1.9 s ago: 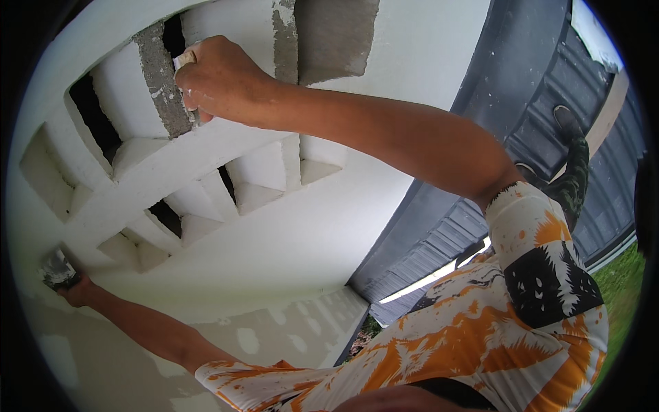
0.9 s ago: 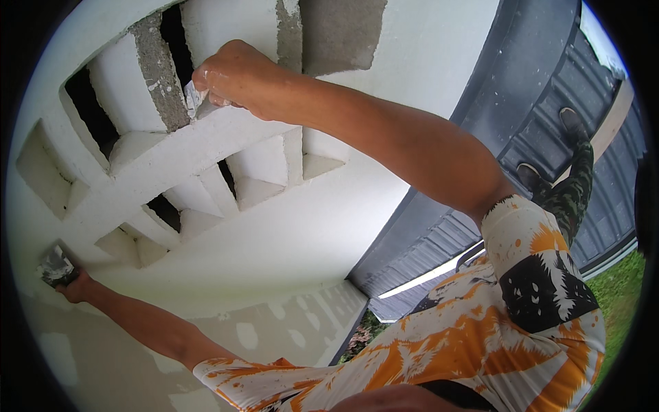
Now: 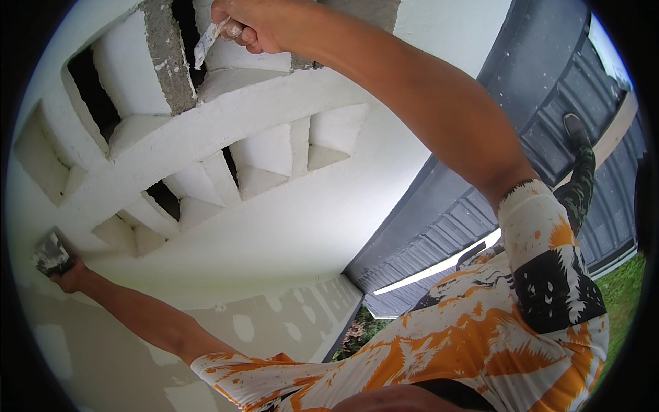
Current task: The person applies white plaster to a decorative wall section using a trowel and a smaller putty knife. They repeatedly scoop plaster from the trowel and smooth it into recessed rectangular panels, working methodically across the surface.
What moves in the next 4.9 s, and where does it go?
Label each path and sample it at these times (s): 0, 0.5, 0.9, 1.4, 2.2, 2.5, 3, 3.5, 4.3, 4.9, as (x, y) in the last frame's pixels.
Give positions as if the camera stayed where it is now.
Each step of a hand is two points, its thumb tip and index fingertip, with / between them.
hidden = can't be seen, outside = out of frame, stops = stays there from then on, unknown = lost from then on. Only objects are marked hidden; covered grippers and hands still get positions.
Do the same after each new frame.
wide metal plastering trowel: (53, 254) (51, 255) (51, 257) (51, 254) (50, 256) (53, 254) (51, 253) (51, 253) (54, 251) (57, 223)
small wooden-handled putty knife: (208, 41) (199, 69) (210, 27) (202, 61) (200, 33) (197, 51) (209, 77) (202, 82) (204, 3) (287, 27)
right hand: (212, 28)/(211, 29) (201, 48)/(205, 42) (217, 8)/(219, 10) (196, 39)/(198, 38) (213, 15)/(216, 22) (197, 26)/(204, 27) (211, 59)/(221, 56) (197, 61)/(201, 56) outside (305, 27)/(293, 28)

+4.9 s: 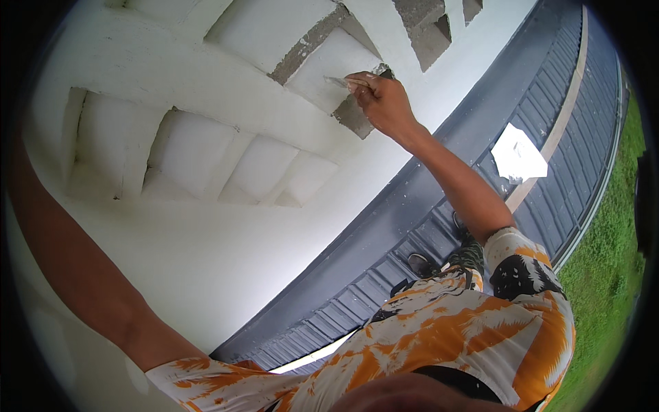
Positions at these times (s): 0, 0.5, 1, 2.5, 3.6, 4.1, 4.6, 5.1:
wide metal plastering trowel: hidden hidden hidden (335, 262) (341, 251) (347, 251) (330, 212) (296, 211)
small wooden-handled putty knife: (345, 82) (344, 51) (340, 48) (309, 71) (324, 84) (309, 61) (335, 158) (354, 142)
right hand: (358, 90)/(347, 86) (345, 66)/(337, 64) (333, 68)/(327, 73) (312, 81)/(308, 85) (332, 88)/(334, 95) (323, 48)/(330, 50) (350, 160)/(331, 153) (372, 149)/(354, 134)

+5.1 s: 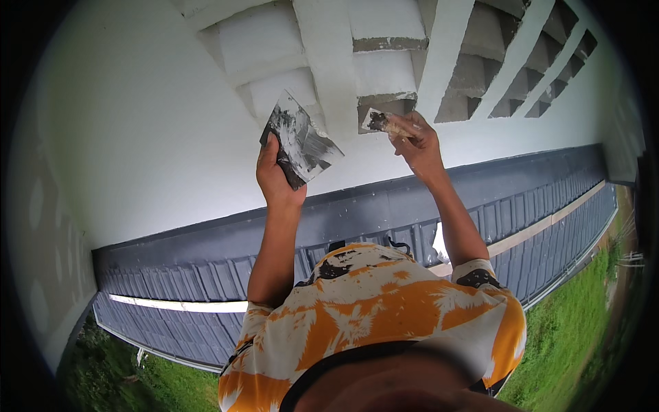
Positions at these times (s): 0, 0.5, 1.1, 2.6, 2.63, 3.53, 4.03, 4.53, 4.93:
wide metal plastering trowel: (300, 142) (287, 206) (283, 215) (275, 204) (276, 203) (335, 175) (347, 195) (328, 182) (314, 185)
small wooden-handled putty knife: (381, 123) (377, 69) (422, 53) (373, 71) (380, 67) (403, 173) (377, 181) (354, 178) (409, 180)
left hand: (271, 137)/(281, 125) (266, 202)/(273, 192) (261, 212)/(269, 200) (259, 192)/(269, 192) (259, 192)/(269, 192) (315, 164)/(319, 154) (329, 180)/(333, 180) (312, 173)/(316, 172) (298, 175)/(305, 169)
right hand: (390, 136)/(385, 118) (386, 75)/(383, 64) (429, 59)/(429, 56) (370, 76)/(368, 83) (377, 78)/(372, 84) (423, 166)/(412, 171) (386, 188)/(382, 180) (374, 188)/(362, 177) (421, 180)/(415, 182)

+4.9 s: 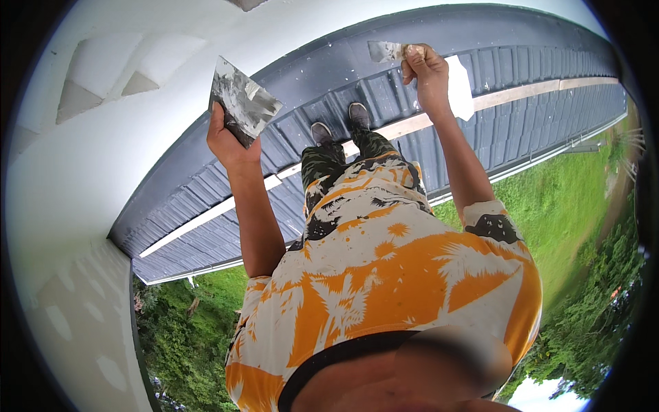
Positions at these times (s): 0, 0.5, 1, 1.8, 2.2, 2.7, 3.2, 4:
wide metal plastering trowel: (243, 102) (292, 90) (334, 62) (388, 54) (389, 59) (387, 54) (362, 41) (366, 47)
small wooden-handled putty knife: (390, 51) (449, 97) (392, 66) (425, 61) (396, 48) (383, 40) (368, 30) hidden
plaster-covered metal scraper: hidden hidden hidden hidden (436, 103) (436, 103) (434, 110) (453, 85)
left hand: (215, 103)/(223, 86) (265, 83)/(278, 69) (313, 54)/(322, 44) (380, 44)/(387, 43) (379, 50)/(390, 51) (377, 48)/(387, 48) (356, 39)/(365, 32) (364, 40)/(367, 32)
right hand: (409, 51)/(400, 54) (460, 103)/(457, 103) (400, 66)/(399, 67) (429, 66)/(426, 65) (396, 55)/(397, 57) (400, 55)/(402, 60) (442, 113)/(443, 118) (452, 99)/(460, 97)

